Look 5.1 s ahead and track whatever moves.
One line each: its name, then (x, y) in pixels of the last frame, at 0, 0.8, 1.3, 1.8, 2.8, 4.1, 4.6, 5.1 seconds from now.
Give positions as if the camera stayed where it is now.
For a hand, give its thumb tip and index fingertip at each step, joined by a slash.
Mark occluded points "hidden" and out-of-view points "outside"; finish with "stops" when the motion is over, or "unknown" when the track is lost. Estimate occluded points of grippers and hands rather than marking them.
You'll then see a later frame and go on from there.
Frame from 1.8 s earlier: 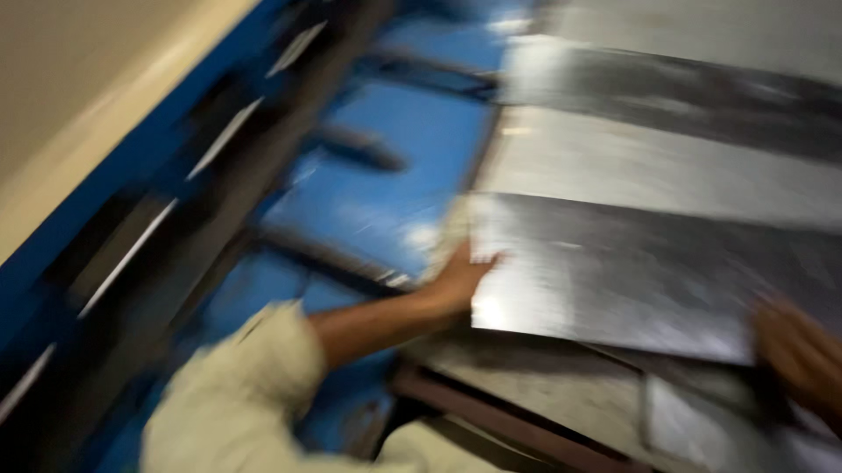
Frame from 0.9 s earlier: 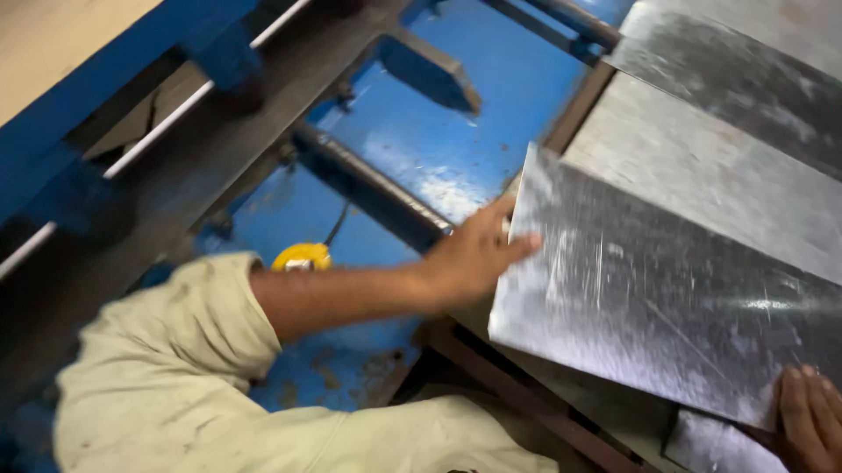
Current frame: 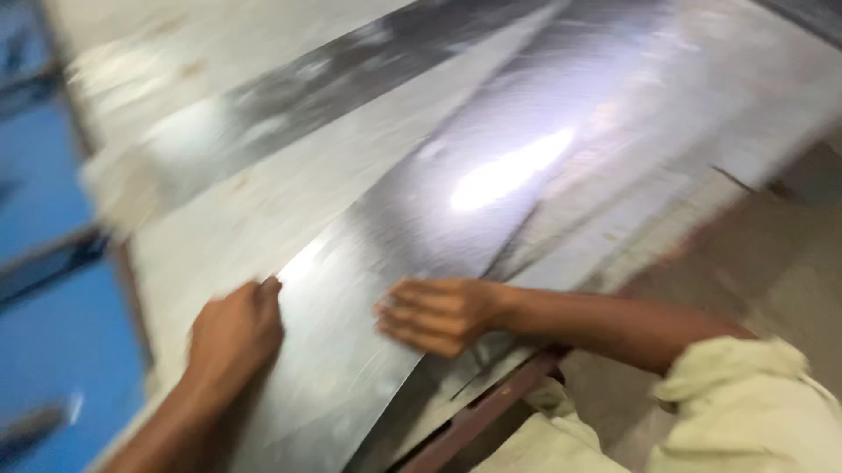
long galvanized metal sheet: (428, 230) (379, 339) (324, 357) (294, 381) (251, 410) (193, 351) (148, 368) (253, 293)
left hand: (272, 282)/(263, 305) (304, 295)/(296, 327) (172, 385)/(177, 402) (121, 421)/(121, 420) outside/(243, 468) outside/(219, 466) outside/(195, 460) (283, 373)/(276, 328)
right hand: (392, 333)/(382, 319) (427, 379)/(404, 358) (309, 448)/(272, 448) outside (303, 271)/(294, 252) (144, 311)/(171, 289) outside (280, 195)/(283, 184)

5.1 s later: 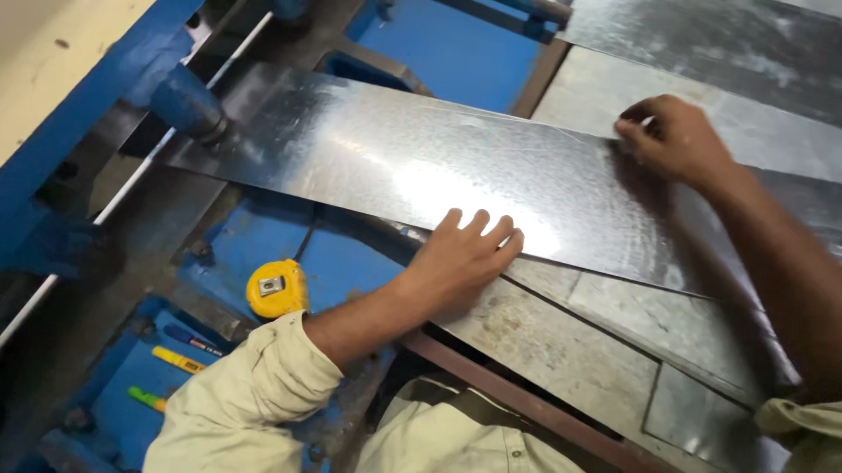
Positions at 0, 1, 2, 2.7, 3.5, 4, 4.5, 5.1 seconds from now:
long galvanized metal sheet: (513, 184) (470, 190) (419, 186) (398, 206) (423, 206) (384, 194) (377, 194) (365, 195)
left hand: (476, 265)/(509, 231) (381, 240)/(389, 223) (289, 207)/(284, 193) (237, 203)/(228, 191) (265, 205)/(264, 176) (286, 227)/(280, 210) (250, 196)/(237, 186) (216, 199)/(205, 192)
right hand: (617, 129)/(626, 121) (617, 149)/(636, 164) (531, 137)/(557, 143) (490, 161)/(511, 167) (454, 139)/(472, 153) (378, 107)/(399, 125) (388, 120)/(399, 99) (409, 167)/(416, 136)

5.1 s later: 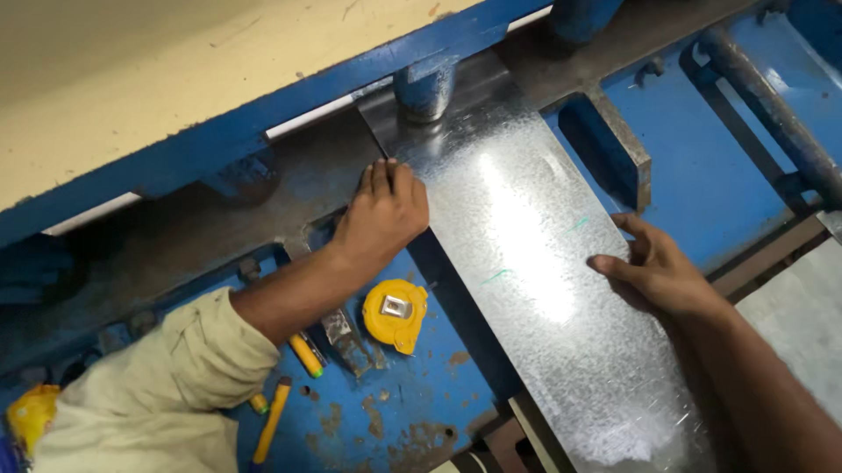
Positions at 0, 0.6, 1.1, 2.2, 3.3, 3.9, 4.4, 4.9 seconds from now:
long galvanized metal sheet: (539, 263) (518, 261) (524, 260) (519, 262) (517, 263) (514, 260) (516, 261) (520, 268)
left hand: (402, 188)/(398, 177) (377, 193)/(372, 172) (385, 203)/(383, 167) (384, 196)/(389, 161) (380, 199)/(377, 165) stops
right hand: (596, 258)/(608, 222) (576, 262)/(593, 220) (567, 267)/(587, 230) (565, 263)/(593, 226) (564, 261)/(588, 231) stops

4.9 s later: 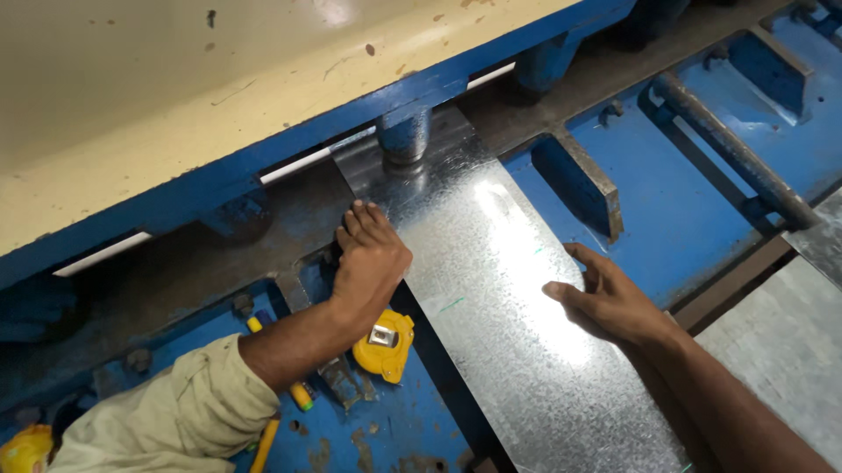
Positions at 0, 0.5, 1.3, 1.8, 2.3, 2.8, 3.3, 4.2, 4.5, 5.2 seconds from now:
long galvanized metal sheet: (507, 289) (507, 299) (512, 321) (506, 322) (509, 313) (501, 300) (502, 303) (518, 311) (494, 312) (511, 306)
left hand: (369, 232)/(368, 201) (372, 237)/(365, 203) (375, 235)/(370, 202) (374, 235)/(368, 204) (373, 234)/(370, 202) (373, 234)/(369, 201) (372, 235)/(366, 202) (365, 260)/(376, 219) (375, 269)/(385, 242) (394, 267)/(388, 217)
right hand: (545, 282)/(567, 250) (543, 284)/(565, 250) (547, 298)/(548, 229) (546, 303)/(548, 230) (546, 300)/(548, 225) (544, 295)/(546, 224) (545, 294)/(552, 223) (558, 278)/(565, 244) (506, 173)/(532, 127) (559, 288)/(560, 235)

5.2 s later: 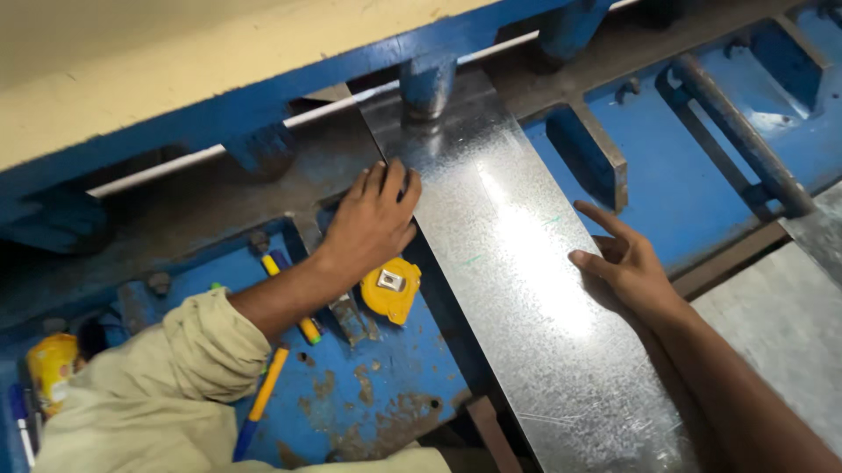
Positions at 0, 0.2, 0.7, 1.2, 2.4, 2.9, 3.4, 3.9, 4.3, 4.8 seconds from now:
long galvanized metal sheet: (524, 269) (520, 271) (518, 264) (523, 266) (523, 261) (530, 270) (525, 274) (529, 283) stops
left hand: (412, 224)/(412, 173) (412, 226)/(406, 171) (397, 209)/(404, 169) (396, 208)/(402, 167) (399, 209)/(403, 168) (399, 214)/(405, 175) (402, 254)/(417, 214) (392, 261)/(414, 217) (389, 261)/(412, 217) (400, 238)/(418, 200)
right hand: (573, 254)/(578, 205) (567, 254)/(570, 205) (575, 263)/(578, 215) (571, 259)/(576, 215) (572, 261)/(577, 215) (574, 261)/(578, 214) (573, 263)/(575, 217) (573, 267)/(571, 217) (568, 269)/(576, 225) (562, 243)/(579, 192)

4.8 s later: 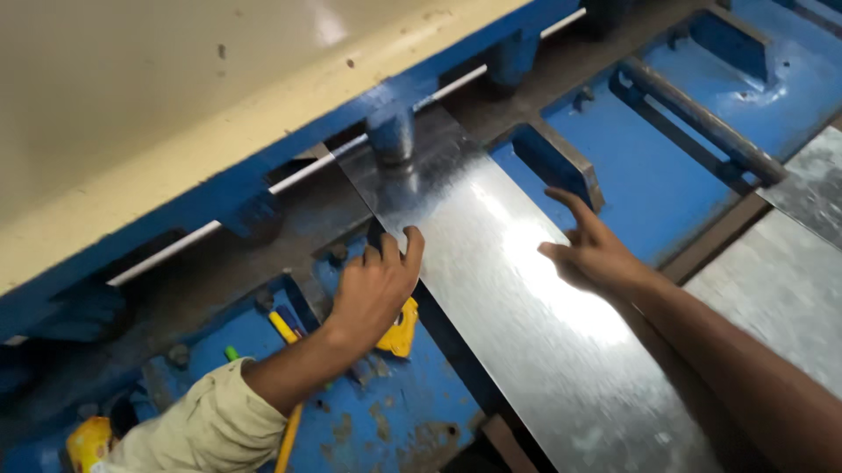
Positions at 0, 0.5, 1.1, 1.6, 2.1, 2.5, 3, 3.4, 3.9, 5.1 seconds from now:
long galvanized metal sheet: (520, 292) (516, 279) (514, 274) (508, 271) (505, 275) (506, 275) (509, 278) (508, 278) (504, 274) (522, 279)
left hand: (391, 267)/(401, 231) (380, 246)/(383, 216) (399, 261)/(384, 211) (391, 249)/(379, 208) (382, 242)/(372, 216) stops
right hand: (540, 246)/(549, 197) (562, 185)/(578, 148) (573, 265)/(576, 226) (573, 261)/(571, 235) (574, 265)/(570, 237) (570, 264)/(566, 239) (564, 268)/(551, 223) (564, 269)/(552, 225) (563, 269)/(552, 234) (560, 262)/(556, 228)

